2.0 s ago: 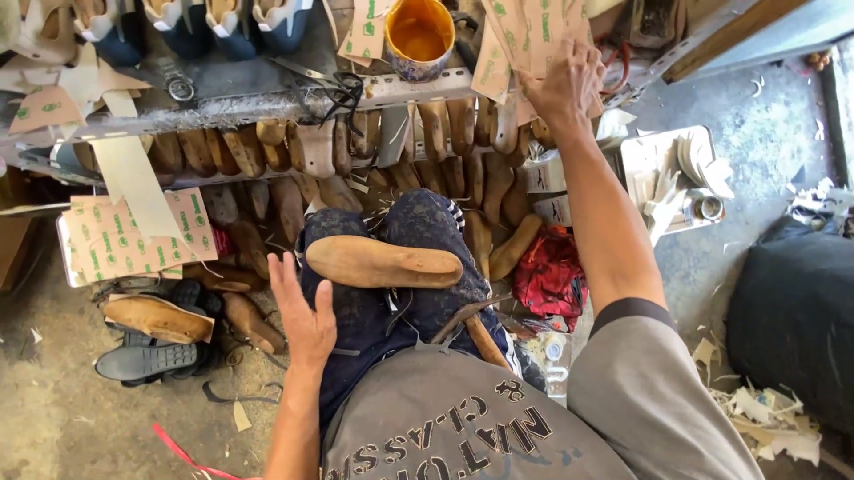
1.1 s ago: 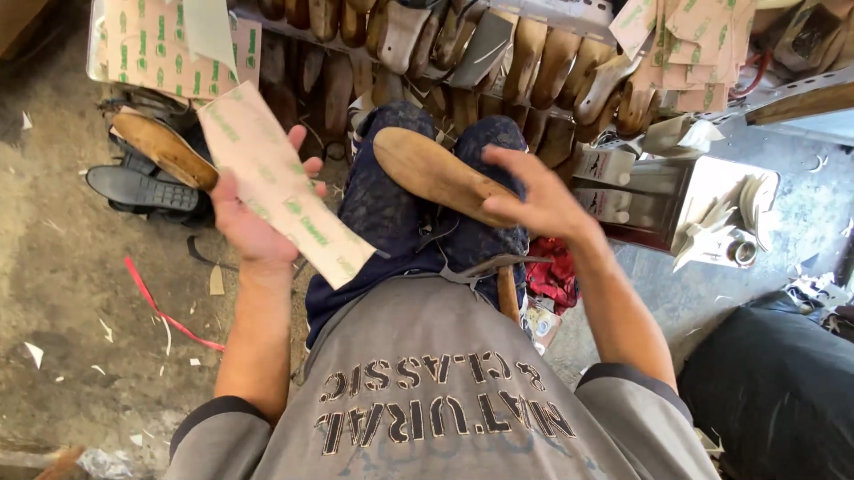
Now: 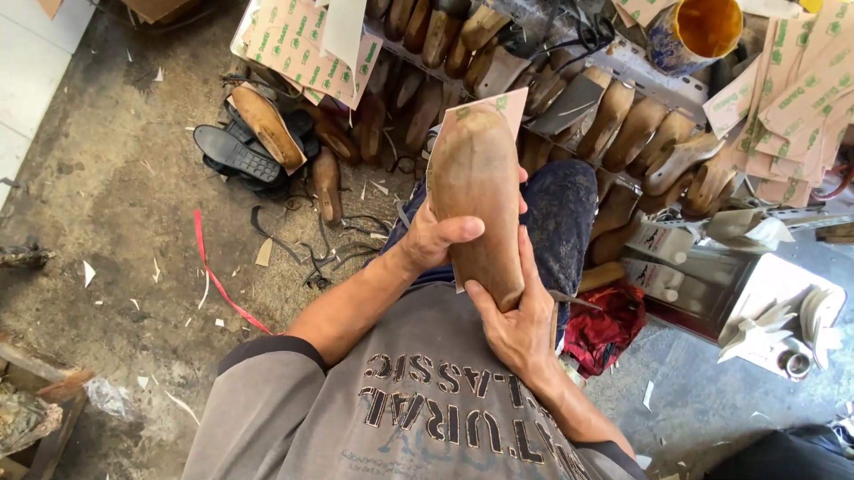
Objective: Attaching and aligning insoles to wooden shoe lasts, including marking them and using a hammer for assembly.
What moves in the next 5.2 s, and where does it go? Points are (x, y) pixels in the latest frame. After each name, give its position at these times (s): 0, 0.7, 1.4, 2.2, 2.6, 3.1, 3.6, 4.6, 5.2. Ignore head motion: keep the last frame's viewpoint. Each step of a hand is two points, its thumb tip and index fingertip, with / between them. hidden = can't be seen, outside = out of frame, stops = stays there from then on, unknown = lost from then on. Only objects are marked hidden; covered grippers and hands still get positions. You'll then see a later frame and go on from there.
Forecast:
wooden shoe last: (478, 203) (447, 176) (469, 198) (487, 171) hidden hidden hidden (518, 186) hidden
pink insole sheet with green print: (478, 180) (460, 180) (471, 173) (492, 143) (517, 188) (523, 179) (524, 175) (520, 187) (518, 188)
left hand: (489, 223)/(510, 163) (427, 134)/(476, 127) (461, 214)/(516, 157) (486, 213)/(501, 167) (501, 185)/(560, 180) (502, 183)/(562, 175) (506, 180)/(566, 172) (519, 188)/(571, 180) (517, 194)/(572, 183)
right hand: (473, 290)/(526, 224) (531, 263)/(518, 221) (485, 311)/(511, 239) (541, 256)/(538, 222) outside outside outside (580, 195)/(577, 199) (584, 194)/(582, 201)

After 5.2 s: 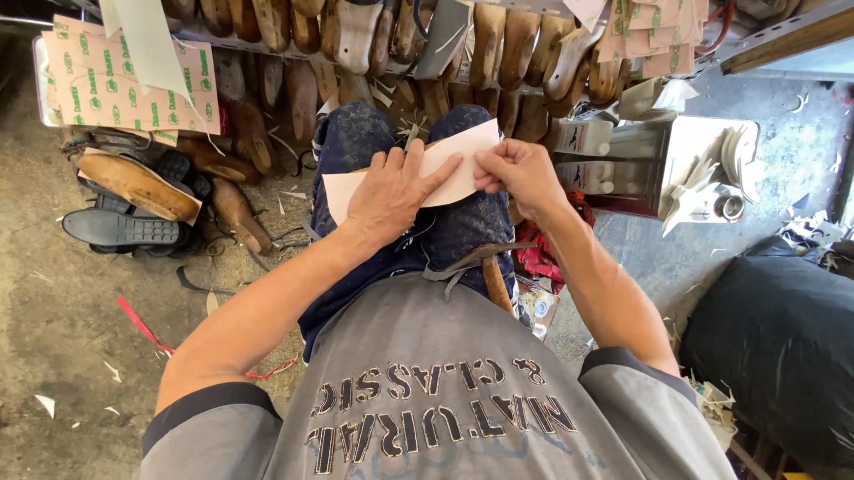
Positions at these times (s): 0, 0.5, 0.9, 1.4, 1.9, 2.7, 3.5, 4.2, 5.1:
wooden shoe last: hidden hidden hidden hidden hidden (424, 155) (423, 153) (441, 168) (419, 168)
pink insole sheet with green print: (414, 175) (418, 174) (411, 173) (415, 174) (432, 177) (432, 167) (431, 165) (448, 180) (428, 181)
hammer with wooden handle: (492, 276) (512, 259) (517, 166) (519, 180) (496, 258) stops
left hand: (416, 179)/(462, 152) (416, 182)/(460, 155) (413, 182)/(457, 153) (419, 184)/(457, 154) (441, 194)/(465, 164) (376, 174)/(382, 163) (375, 174)/(379, 160) (392, 190)/(396, 179) (373, 188)/(381, 175)
right hand: (480, 155)/(482, 161) (499, 280)/(512, 271) (501, 181)/(508, 165) (502, 189)/(499, 184) (731, 47)/(724, 50) outside outside (407, 195)/(414, 187) (467, 230)/(487, 235)

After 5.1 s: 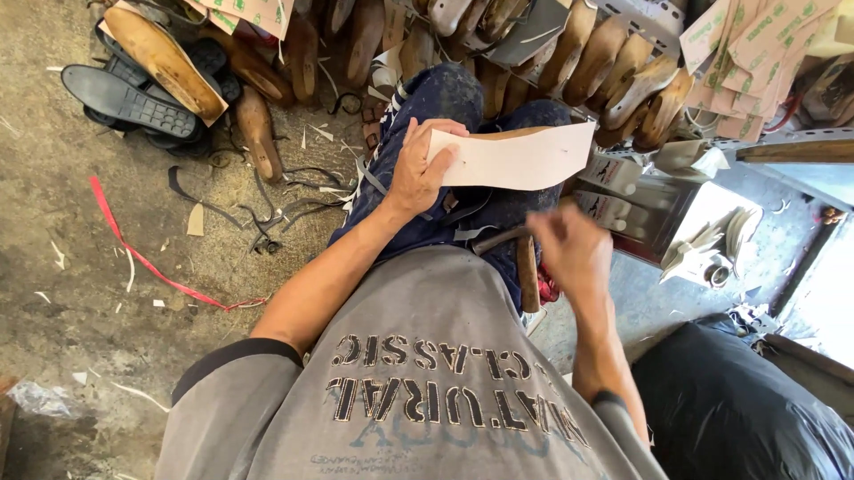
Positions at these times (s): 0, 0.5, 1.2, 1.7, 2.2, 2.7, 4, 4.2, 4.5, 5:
wooden shoe last: (507, 141) (508, 141) (508, 138) (512, 138) (518, 139) (530, 165) (473, 165) (480, 151) (475, 147) (481, 167)
pink insole sheet with green print: (511, 157) (510, 155) (511, 154) (503, 152) (499, 147) (490, 151) (437, 178) (510, 141) (508, 143) (493, 141)
hammer with wooden handle: (526, 261) (533, 236) (495, 189) (511, 269) hidden hidden hidden hidden hidden hidden
left hand: (455, 146)/(464, 137) (453, 141)/(464, 132) (440, 134)/(459, 131) (505, 169)/(545, 147) (517, 127)/(537, 120) (553, 183)/(528, 130) (457, 167)/(451, 128) (449, 148)/(500, 115) (442, 142)/(502, 108) (478, 187)/(492, 134)
right hand: (528, 217)/(542, 228) (505, 237)/(521, 228) (479, 190)/(489, 168) (503, 261)/(505, 285) (534, 239)/(526, 210) (546, 223)/(516, 235) (516, 253)/(518, 212) (548, 261)/(540, 211) (543, 249)/(531, 201) (479, 276)/(499, 204)

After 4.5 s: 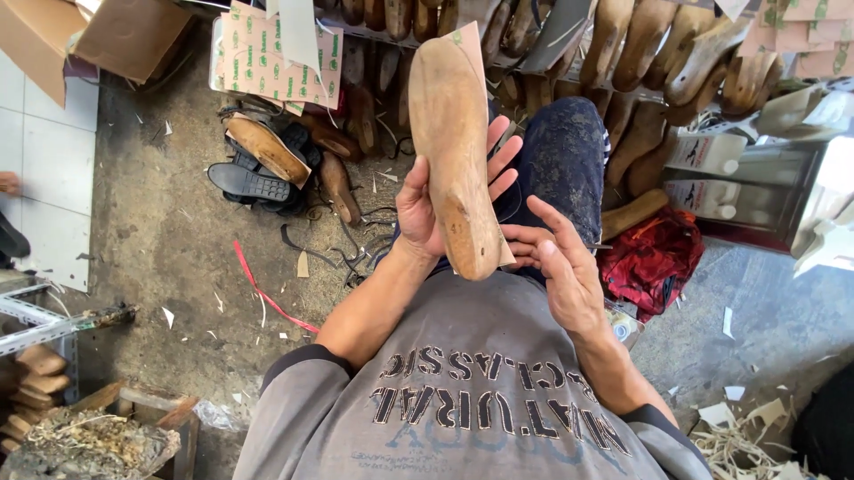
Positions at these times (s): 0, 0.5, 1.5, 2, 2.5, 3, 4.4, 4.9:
wooden shoe last: (452, 157) (470, 174) (263, 196) (246, 164) (263, 175) stops
pink insole sheet with green print: (478, 147) (472, 148) (272, 195) (240, 162) (263, 181) stops
bunch of pink insole sheets with green print: hidden hidden hidden hidden outside outside outside (556, 81)
left hand: (419, 159)/(478, 117) (464, 193)/(467, 143) (286, 198)/(259, 204) (285, 175)/(245, 190) (381, 192)/(371, 173) (457, 171)/(440, 140) (459, 162)/(447, 128) (563, 105)/(547, 54)
right hand: (548, 244)/(533, 198) (500, 281)/(512, 207) (525, 240)/(523, 207) (515, 250)/(514, 228) (693, 157)/(708, 157) outside outside (626, 170)/(670, 99)

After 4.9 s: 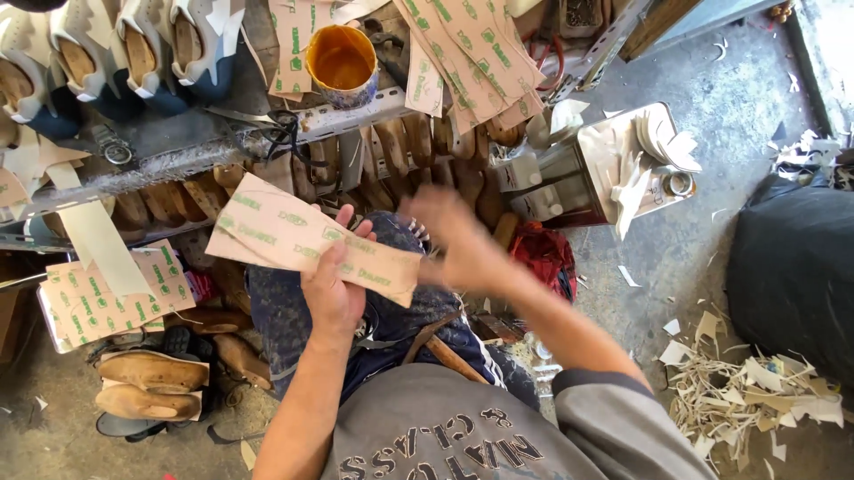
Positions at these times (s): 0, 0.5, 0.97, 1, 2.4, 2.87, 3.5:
bunch of pink insole sheets with green print: (314, 241) (296, 288) (289, 290) (288, 291) (306, 294) (292, 301) (297, 309)
pink insole sheet with green print: hidden hidden hidden hidden (489, 55) (482, 36) (480, 49)
left hand: (340, 244)/(312, 208) (324, 288)/(310, 263) (319, 288)/(305, 263) (317, 289)/(303, 264) (343, 308)/(353, 296) (330, 313)/(337, 301) (334, 315)/(342, 302)
right hand: (407, 275)/(402, 213) (518, 93)/(518, 48) (494, 103)/(514, 37) (495, 103)/(517, 37) (458, 125)/(478, 82) (525, 85)/(523, 73) (515, 112)/(497, 94)

